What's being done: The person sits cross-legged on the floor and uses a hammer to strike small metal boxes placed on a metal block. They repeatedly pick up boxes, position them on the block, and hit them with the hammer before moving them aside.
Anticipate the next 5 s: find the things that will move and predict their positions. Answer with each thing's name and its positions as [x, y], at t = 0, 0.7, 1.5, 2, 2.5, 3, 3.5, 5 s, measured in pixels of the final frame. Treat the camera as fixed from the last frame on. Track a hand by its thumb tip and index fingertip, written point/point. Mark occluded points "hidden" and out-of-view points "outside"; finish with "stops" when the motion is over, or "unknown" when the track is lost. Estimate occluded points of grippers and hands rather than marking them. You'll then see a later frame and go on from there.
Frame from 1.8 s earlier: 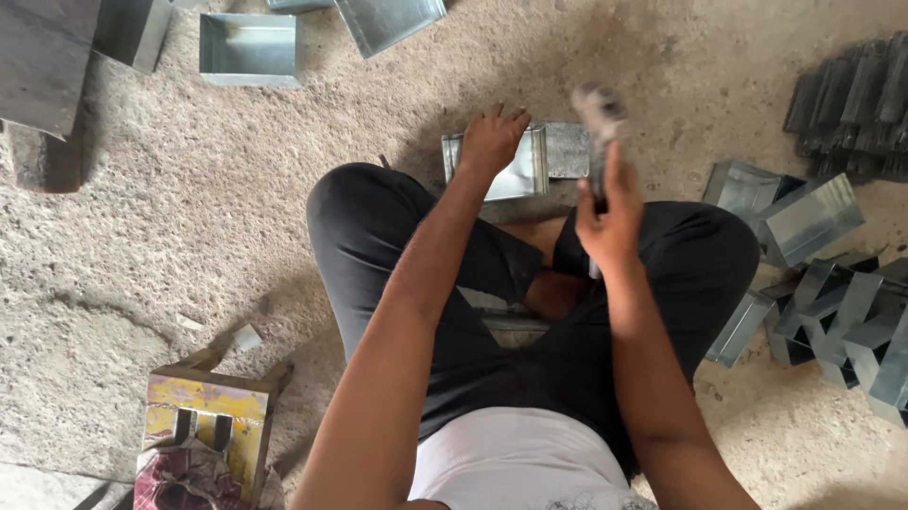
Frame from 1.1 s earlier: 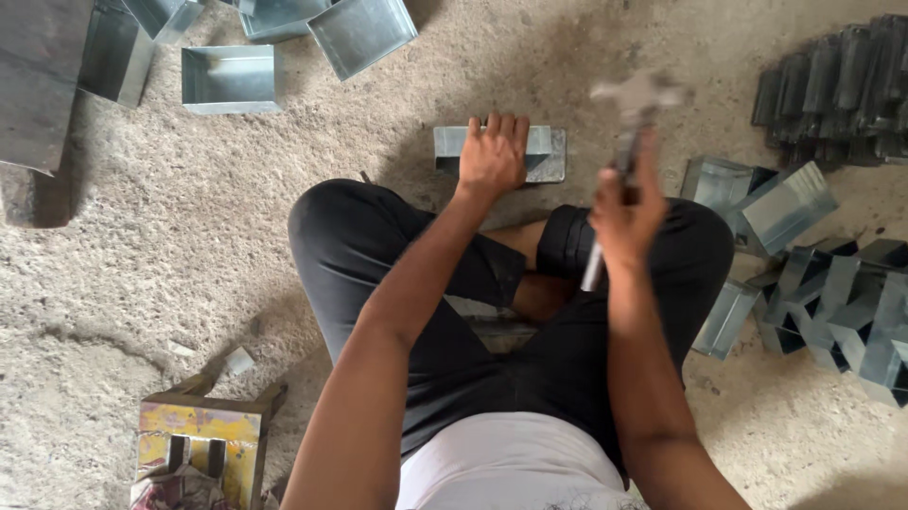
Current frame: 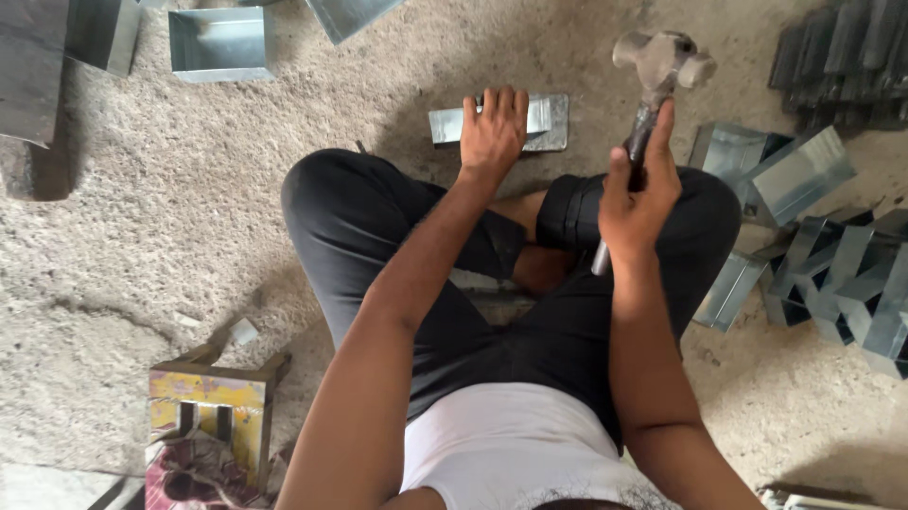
ball-peen hammer: [643, 130] [581, 177] [784, 222] [604, 146] [597, 152] [583, 152] [629, 132] [590, 135]
small sheet-metal box: [490, 123] [483, 93] [484, 108] [485, 105] [484, 132] [501, 122] [491, 117] [493, 113]
left hand: [515, 118]/[515, 112] [533, 123]/[516, 92] [526, 90]/[507, 102] [524, 83]/[507, 96] [492, 103]/[485, 67] [506, 94]/[519, 59] [492, 88]/[512, 68] [513, 101]/[518, 86]
right hand: [619, 155]/[665, 117] [570, 167]/[589, 128] [700, 240]/[765, 221] [591, 144]/[611, 115] [593, 147]/[617, 121] [579, 146]/[604, 117] [618, 142]/[654, 108] [589, 131]/[610, 91]

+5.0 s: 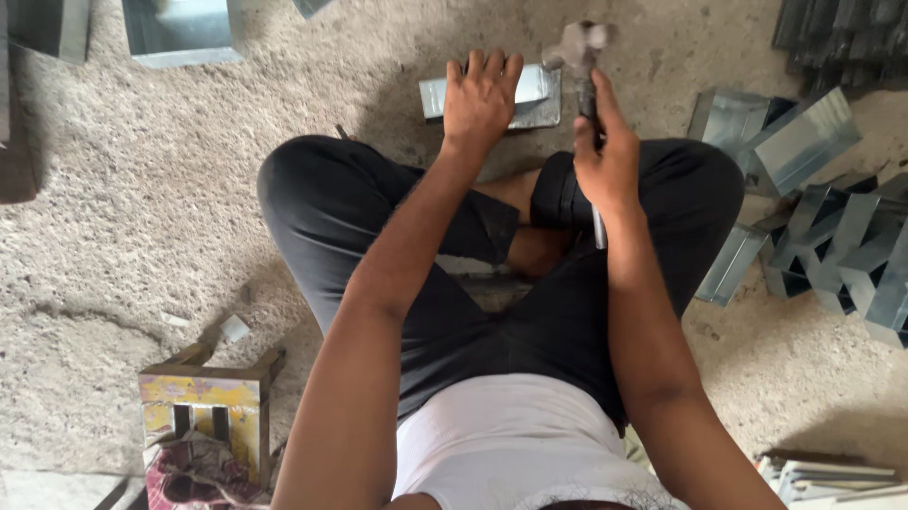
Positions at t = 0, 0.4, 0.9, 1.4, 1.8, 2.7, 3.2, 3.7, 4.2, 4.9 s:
ball-peen hammer: [589, 113] [584, 134] [645, 123] [587, 130] [582, 150] [560, 201] [570, 211] [570, 211] [570, 211] [584, 167]
small sheet-metal box: [482, 93] [479, 63] [477, 87] [472, 87] [481, 92] [460, 119] hidden hidden hidden hidden
small sheet-metal box: [729, 265] [729, 265] [729, 265] [729, 265] [729, 265] [729, 265] [729, 265] [801, 235] [510, 139] [486, 131]
left hand: [503, 78]/[508, 62] [507, 61]/[500, 30] [522, 72]/[492, 88] [514, 46]/[488, 67] [521, 55]/[493, 84] [426, 97]/[407, 74] [316, 64]/[312, 38] [397, 58]/[417, 44] [387, 54]/[395, 27] [486, 96]/[507, 81]
right hand: [586, 110]/[609, 65] [574, 143]/[589, 106] [633, 145]/[669, 110] [574, 127]/[593, 103] [588, 152]/[613, 120] [542, 190]/[552, 162] [802, 242]/[835, 237] [789, 249]/[793, 243] [574, 186]/[556, 168] [565, 158]/[584, 121]

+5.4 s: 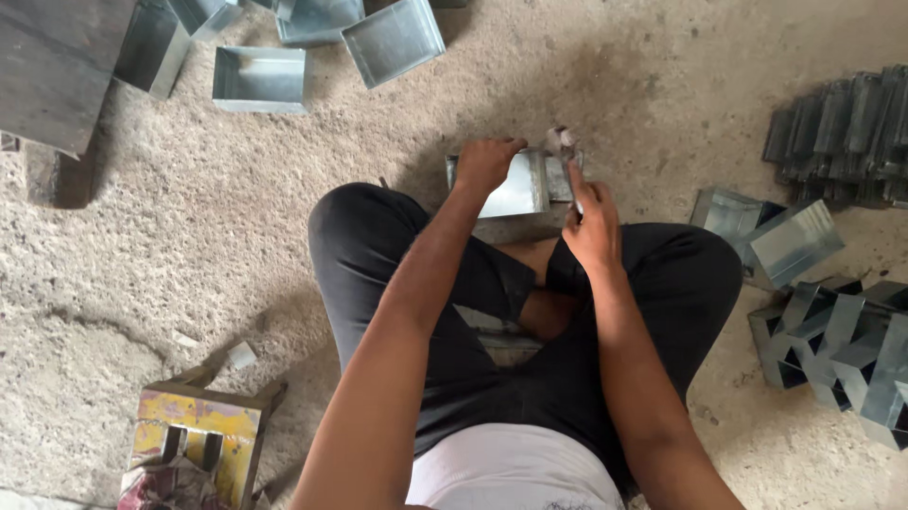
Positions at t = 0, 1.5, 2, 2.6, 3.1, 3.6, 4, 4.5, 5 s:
ball-peen hammer: [575, 191] [614, 211] [562, 185] [588, 200] [624, 198] [617, 195] [604, 228] stops
small sheet-metal box: [498, 184] [559, 139] [576, 142] [562, 158] [529, 168] [528, 155] [517, 161] [510, 153] [503, 141]
left hand: [503, 150]/[522, 141] [523, 156]/[523, 133] [540, 153]/[533, 125] [546, 152]/[548, 124] [544, 150]/[547, 142] [542, 149]/[548, 135] [547, 193]/[533, 175] [536, 145]/[519, 148] [535, 129]/[512, 131]
right hand: [575, 204]/[574, 160] [599, 230]/[630, 180] [550, 189]/[564, 141] [576, 198]/[597, 156] [613, 199]/[637, 160] [602, 214]/[629, 179] [596, 220]/[620, 188] [592, 219]/[625, 187] [592, 219]/[609, 188]

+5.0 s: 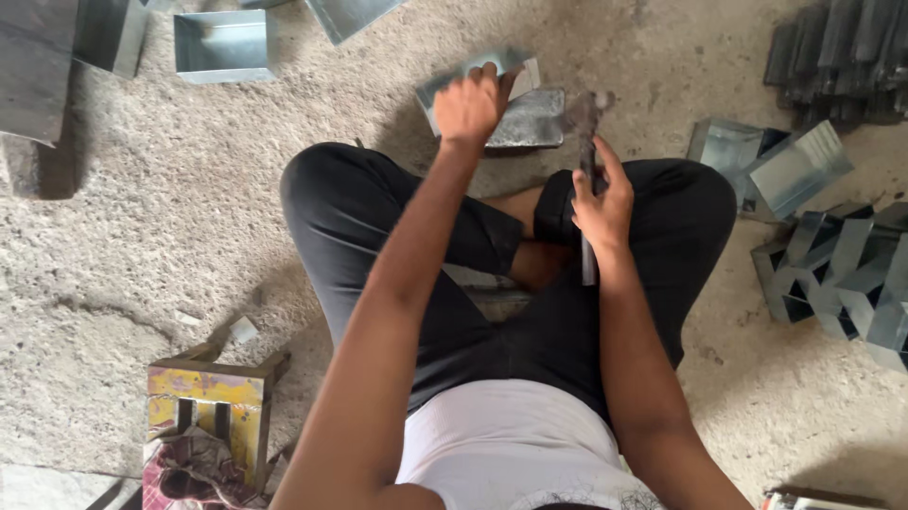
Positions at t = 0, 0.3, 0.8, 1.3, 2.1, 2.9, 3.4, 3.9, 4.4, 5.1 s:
ball-peen hammer: [587, 170] [595, 163] [589, 132] [678, 122] [603, 127] [516, 140] [523, 117] [632, 117] [585, 141] [597, 135]
small sheet-metal box: [478, 91] [484, 125] [512, 124] [494, 100] [493, 106] [550, 68] [547, 63] [507, 115] [497, 107] [495, 102]
left hand: [509, 73]/[486, 78] [495, 92]/[510, 57] [493, 101]/[518, 81] [510, 93]/[520, 71] [514, 85]/[522, 68] [511, 102]/[505, 72] [507, 102]/[503, 77] [521, 94]/[528, 66] [510, 99]/[516, 86] [507, 98]/[513, 87]
right hand: [575, 169]/[593, 133] [580, 168]/[600, 135] [578, 151]/[596, 112] [660, 138]/[714, 105] [597, 133]/[614, 86] [516, 160]/[518, 106] [518, 139]/[531, 89] [604, 137]/[644, 92] [590, 153]/[605, 107] [585, 160]/[612, 116]

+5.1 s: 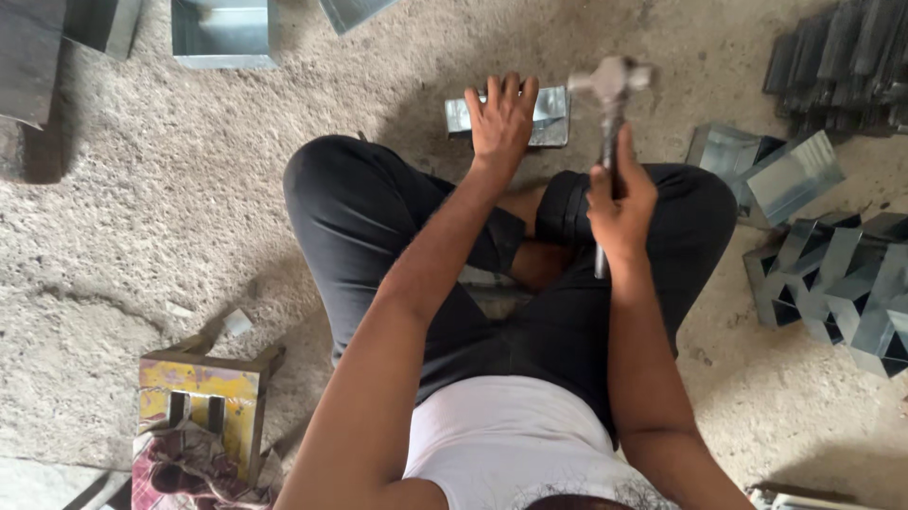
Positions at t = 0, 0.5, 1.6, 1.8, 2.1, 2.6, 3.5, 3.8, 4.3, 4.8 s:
ball-peen hammer: [609, 149] [592, 153] [622, 164] [618, 166] [601, 169] [610, 174] [595, 204] [546, 168] [573, 184] [574, 195]
small sheet-metal box: [506, 111] [502, 121] [493, 141] [482, 123] [470, 116] [477, 126] [547, 115] [558, 98] [556, 103] [501, 137]
left hand: [518, 108]/[524, 97] [518, 107]/[523, 97] [504, 107]/[508, 97] [487, 99]/[503, 78] [472, 173]/[479, 156] [522, 106]/[502, 116] [495, 97]/[499, 118] [494, 89]/[498, 109] [503, 81]/[508, 108] [498, 117]/[498, 95]
right hand: [596, 172]/[624, 131] [583, 171]/[605, 131] [604, 179]/[637, 142] [601, 177]/[632, 143] [584, 181]/[613, 147] [595, 196]/[636, 161] [578, 228]/[619, 186] [540, 187]/[554, 150] [559, 190]/[578, 145] [559, 191]/[571, 162]

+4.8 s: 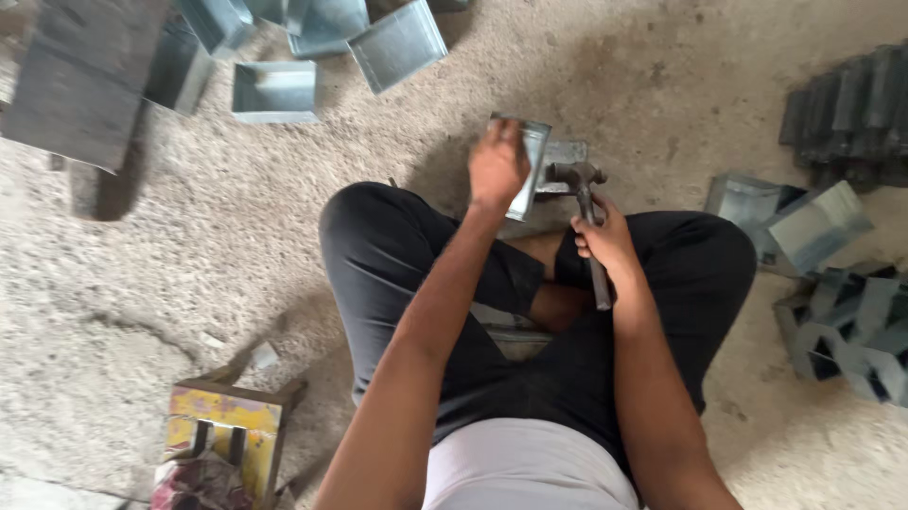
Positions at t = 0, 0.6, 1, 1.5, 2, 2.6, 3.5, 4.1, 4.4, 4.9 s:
ball-peen hammer: [589, 220] [572, 223] [584, 250] [584, 250] [584, 250] [600, 227] [608, 188] [639, 182] [627, 183] [619, 217]
small sheet-metal box: [516, 166] [484, 164] outside outside outside hidden hidden hidden hidden hidden
small sheet-metal box: [819, 225] [819, 225] [819, 225] [803, 233] [581, 120] [514, 178] [519, 179] [526, 162] [525, 162] [575, 122]
left hand: [512, 147]/[512, 127] [463, 165]/[451, 160] [384, 125]/[375, 92] [434, 141]/[442, 137] [464, 144]/[464, 130] [502, 156]/[523, 133] [523, 149]/[542, 134] [540, 152]/[544, 137] [541, 150]/[542, 143] [544, 161]/[527, 129]
right hand: [573, 216]/[585, 189] [561, 225]/[572, 201] [613, 240]/[618, 219] [735, 236]/[750, 246] [596, 181]/[602, 171] [589, 233]/[604, 217] [602, 199]/[620, 161] [629, 186]/[660, 146] [617, 198]/[643, 158] [607, 238]/[647, 187]

